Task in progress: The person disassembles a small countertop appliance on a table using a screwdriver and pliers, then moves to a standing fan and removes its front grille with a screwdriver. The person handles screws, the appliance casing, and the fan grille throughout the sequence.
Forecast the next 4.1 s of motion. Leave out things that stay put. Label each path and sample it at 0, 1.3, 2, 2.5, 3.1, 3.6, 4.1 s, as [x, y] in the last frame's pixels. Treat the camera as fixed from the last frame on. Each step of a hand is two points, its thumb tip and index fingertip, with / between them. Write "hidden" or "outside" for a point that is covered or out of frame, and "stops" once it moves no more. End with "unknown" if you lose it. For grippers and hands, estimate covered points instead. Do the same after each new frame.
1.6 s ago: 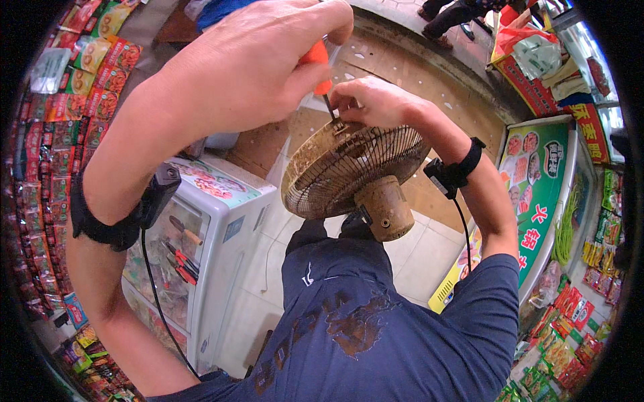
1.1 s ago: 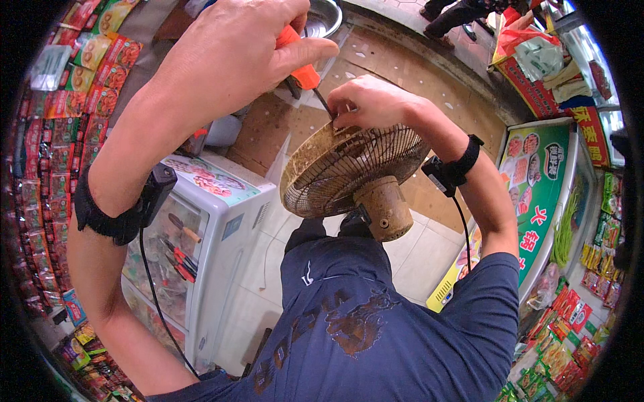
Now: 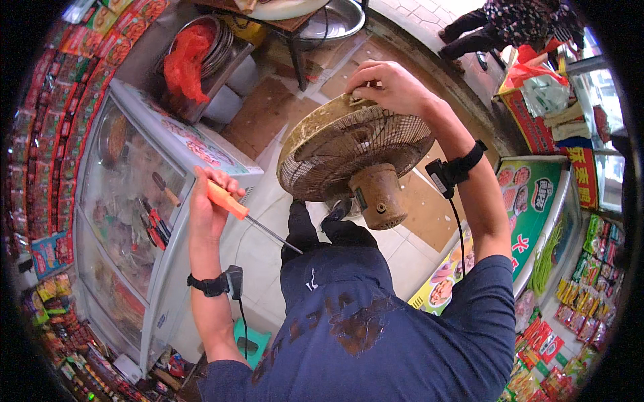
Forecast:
orange-handled screwdriver: [240, 210] [274, 84] [257, 222] [187, 235] [227, 241] [261, 233] [276, 112]
left hand: [193, 168]/[214, 182] [299, 89]/[299, 93] [279, 209]/[275, 203] [172, 207]/[173, 213] [210, 223]/[209, 215] [242, 196]/[244, 198] [309, 119]/[292, 96]
right hand: [357, 95]/[349, 88] [340, 101]/[338, 92] [283, 205]/[281, 200] [300, 225]/[297, 212] [326, 235]/[322, 221] [376, 227]/[373, 218] [389, 210]/[410, 177]

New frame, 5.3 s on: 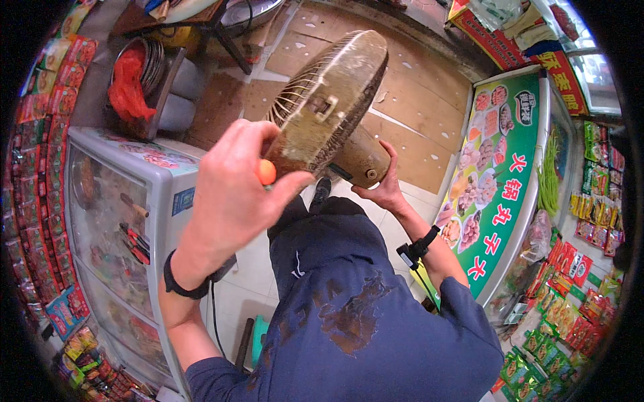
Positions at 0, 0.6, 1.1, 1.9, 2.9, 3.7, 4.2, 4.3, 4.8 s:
orange-handled screwdriver: [266, 172] [294, 244] [292, 252] [237, 209] [220, 191] [233, 125] [193, 127] [169, 141] [218, 211]
dusty standing fan: [332, 113] [342, 139] [345, 144] [345, 144] [320, 121] [291, 115] [280, 115] [279, 115] [335, 102]
left hand: [296, 172]/[272, 134] [322, 244]/[317, 185] [307, 258]/[319, 194] [257, 216]/[259, 189] [254, 184]/[240, 156] [259, 138]/[246, 90] [237, 134]/[223, 85] [204, 129]/[196, 101] [207, 194]/[203, 185]
right hand: [353, 188]/[381, 140] [369, 201]/[393, 154] [373, 201]/[400, 162] [372, 194]/[400, 158] [355, 176]/[378, 132] [340, 179]/[362, 132] [334, 178]/[360, 128] [334, 180]/[362, 127] [340, 188]/[368, 160]

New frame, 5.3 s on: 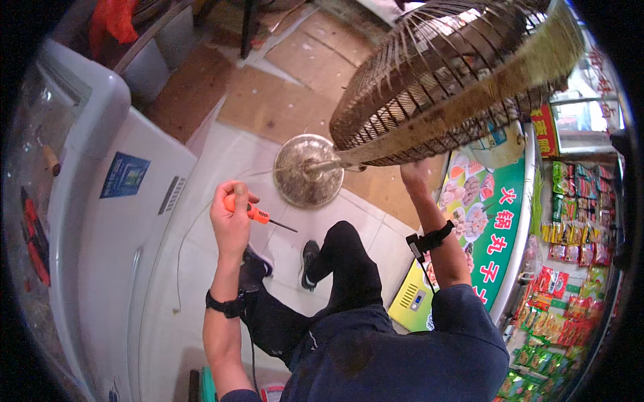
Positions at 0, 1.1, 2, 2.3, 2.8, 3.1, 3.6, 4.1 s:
orange-handled screwdriver: [258, 215] [291, 179] [272, 169] [230, 195] [242, 198] [270, 195] [295, 214] [291, 211]
dusty standing fan: [453, 85] [465, 34] [406, 12] [337, 14] [470, 91] [479, 103] [499, 107] [489, 111]
left hand: [242, 184]/[245, 187] [271, 176]/[274, 178] [253, 171]/[258, 170] [213, 203]/[218, 199] [226, 202]/[230, 200] [253, 199]/[258, 197] [280, 217]/[283, 214] [273, 214]/[278, 213]
right hand: [395, 148]/[405, 135] [436, 95]/[438, 89] [392, 101]/[403, 93] [378, 102]/[383, 86] [415, 131]/[420, 114] [437, 145]/[439, 128] [429, 143]/[423, 124] [418, 138]/[400, 117]

